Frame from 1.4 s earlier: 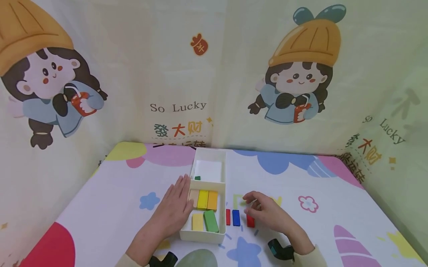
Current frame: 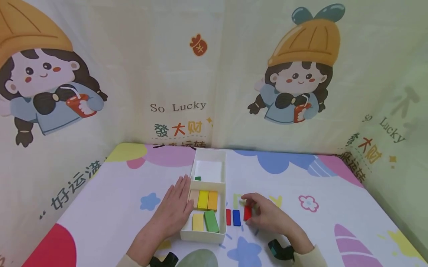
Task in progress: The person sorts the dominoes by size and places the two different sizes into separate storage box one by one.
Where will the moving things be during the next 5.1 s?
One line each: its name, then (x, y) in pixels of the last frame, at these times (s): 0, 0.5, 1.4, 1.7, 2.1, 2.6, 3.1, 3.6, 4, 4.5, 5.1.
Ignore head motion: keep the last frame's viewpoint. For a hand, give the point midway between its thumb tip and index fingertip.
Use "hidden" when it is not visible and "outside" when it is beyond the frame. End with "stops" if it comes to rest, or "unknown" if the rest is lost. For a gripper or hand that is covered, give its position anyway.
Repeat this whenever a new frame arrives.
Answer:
small red domino: (247, 213) (248, 208) (245, 188) (237, 179) (227, 171) (219, 165) (210, 167) (203, 167) (203, 172) (203, 173) (201, 175)
right hand: (243, 212) (244, 209) (241, 186) (234, 178) (224, 171) (215, 165) (204, 167) (198, 167) (196, 174) (196, 177) (197, 179)

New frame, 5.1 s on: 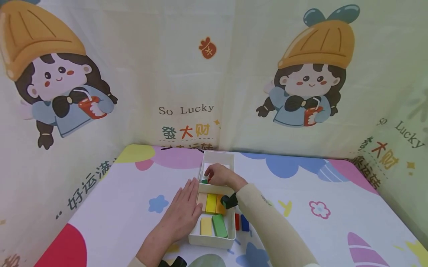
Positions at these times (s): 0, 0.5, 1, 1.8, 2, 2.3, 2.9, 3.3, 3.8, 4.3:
right hand: (205, 182) (204, 184) (204, 180) (213, 168) (221, 168) (229, 172) (244, 193) (248, 206) (247, 218) (242, 224)

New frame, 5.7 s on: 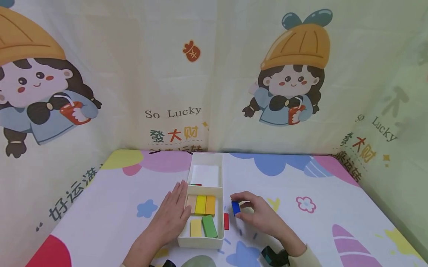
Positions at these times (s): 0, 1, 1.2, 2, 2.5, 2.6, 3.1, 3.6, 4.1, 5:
small blue domino: (236, 208) (229, 189) (227, 186) (215, 179) (209, 176) (209, 176) (205, 174) (202, 174) (199, 172) (200, 179)
right hand: (232, 209) (225, 188) (224, 185) (213, 180) (207, 176) (206, 176) (202, 174) (198, 174) (196, 173) (196, 182)

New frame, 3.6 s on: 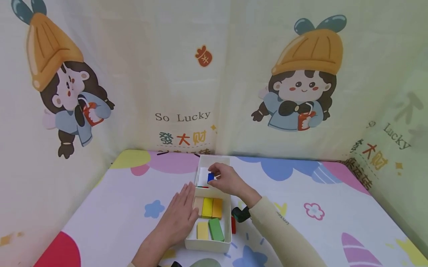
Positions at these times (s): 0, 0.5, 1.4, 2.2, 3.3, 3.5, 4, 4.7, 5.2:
small blue domino: (211, 178) (208, 176) (209, 182) hidden (212, 188) stops
right hand: (207, 178) (204, 176) (205, 185) (207, 188) (208, 176) (213, 175) (229, 180) (239, 205) (238, 221)

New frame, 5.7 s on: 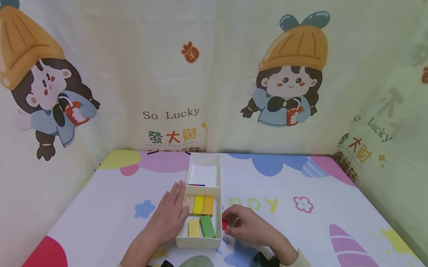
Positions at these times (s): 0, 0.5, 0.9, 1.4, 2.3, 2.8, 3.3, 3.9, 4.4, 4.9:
small red domino: (224, 224) (224, 222) (224, 221) (225, 221) (228, 210) (228, 200) (227, 188) (219, 178) (213, 174) (210, 175)
right hand: (223, 229) (223, 225) (222, 225) (221, 223) (224, 212) (224, 201) (223, 190) (216, 180) (208, 177) (206, 177)

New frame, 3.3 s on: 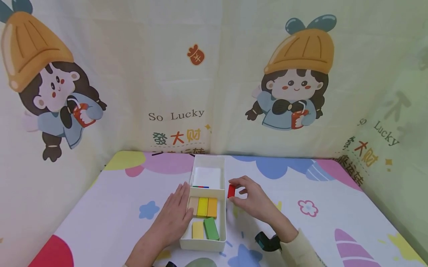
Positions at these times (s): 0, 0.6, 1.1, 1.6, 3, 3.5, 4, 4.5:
small red domino: (231, 191) (224, 181) (217, 177) (214, 177) (207, 177) (204, 179) (203, 180) (203, 182)
right hand: (228, 193) (221, 183) (213, 179) (210, 180) (204, 179) (201, 181) (199, 182) (202, 174)

